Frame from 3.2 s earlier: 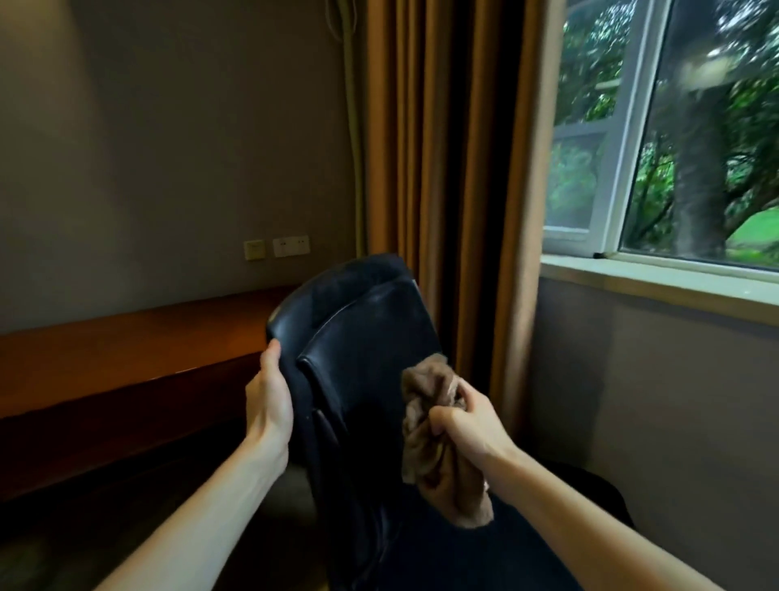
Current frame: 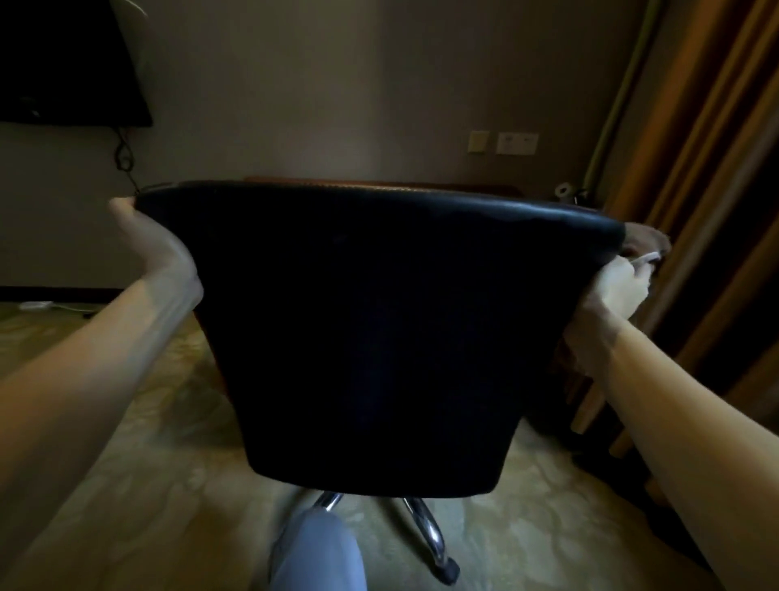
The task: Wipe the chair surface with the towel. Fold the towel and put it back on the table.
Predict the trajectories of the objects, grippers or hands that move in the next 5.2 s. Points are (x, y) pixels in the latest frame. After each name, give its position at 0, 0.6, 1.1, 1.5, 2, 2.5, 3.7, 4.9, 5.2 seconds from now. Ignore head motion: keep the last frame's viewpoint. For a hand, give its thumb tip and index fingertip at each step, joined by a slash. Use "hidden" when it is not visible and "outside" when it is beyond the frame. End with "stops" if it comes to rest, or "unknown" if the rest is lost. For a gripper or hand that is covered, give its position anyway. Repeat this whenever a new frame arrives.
black leather office chair: hidden hidden (329, 243) (322, 220) (347, 213) (335, 205) stops
brown towel: hidden hidden (472, 229) (479, 183) (491, 163) (399, 90) (73, 78) (105, 73) (156, 91)

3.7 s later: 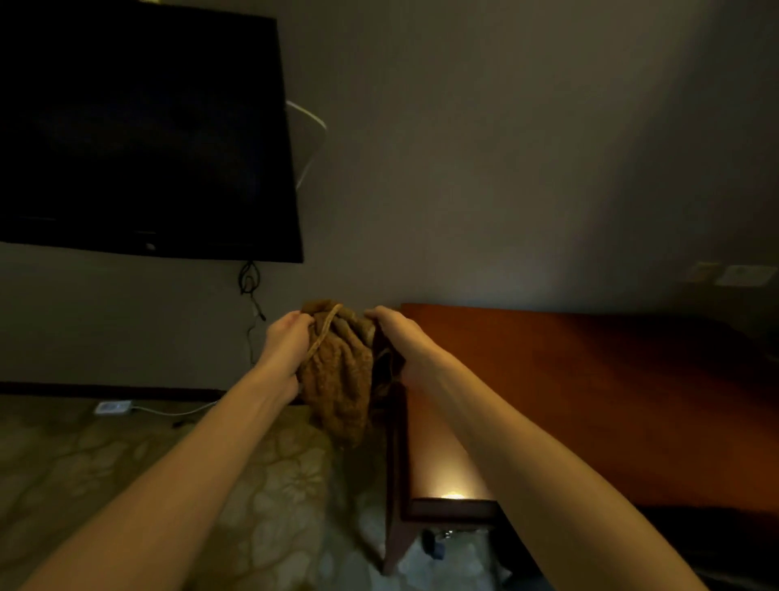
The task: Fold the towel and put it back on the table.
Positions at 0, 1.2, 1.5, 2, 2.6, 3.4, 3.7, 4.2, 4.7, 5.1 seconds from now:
brown towel: (341, 368) (302, 254) (362, 267) (456, 260) (551, 279) (650, 268) (534, 336) (497, 333) (610, 267) (624, 285)
left hand: (310, 318)/(327, 317) (330, 221)/(333, 216) (363, 223)/(358, 225) (449, 236)/(439, 240) (561, 233)/(556, 239) (613, 217)/(606, 220) (501, 288)/(494, 284) (495, 277)/(490, 280) (615, 190)/(611, 193) (601, 232)/(597, 235)
right hand: (362, 319)/(358, 334) (325, 285)/(293, 315) (410, 279)/(399, 281) (515, 226)/(522, 229) (632, 284)/(634, 300) (746, 293)/outside (574, 401)/(568, 406) (528, 377)/(554, 390) (740, 295)/(765, 283) (735, 330)/(750, 320)

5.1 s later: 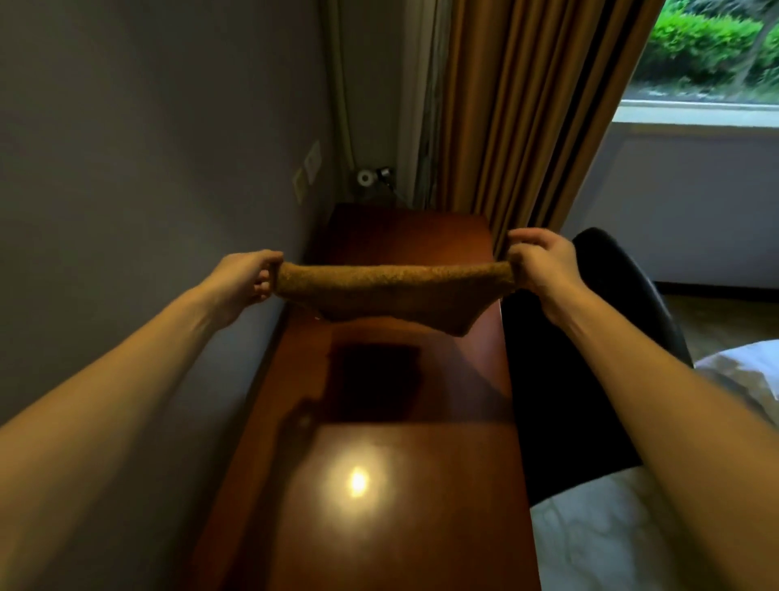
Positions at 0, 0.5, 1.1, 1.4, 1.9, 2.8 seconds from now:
brown towel: (392, 292) (379, 497) (372, 522) (378, 484) (380, 482) (364, 507)
left hand: (284, 257)/(284, 265) (285, 560)/(267, 549) (279, 526)/(274, 526) (315, 427)/(297, 436) (325, 430)/(317, 415) (289, 516)/(269, 529)
right hand: (513, 253)/(506, 235) (488, 588)/(483, 576) (470, 557)/(465, 559) (462, 454)/(461, 458) (449, 451)/(455, 432) (426, 531)/(444, 543)

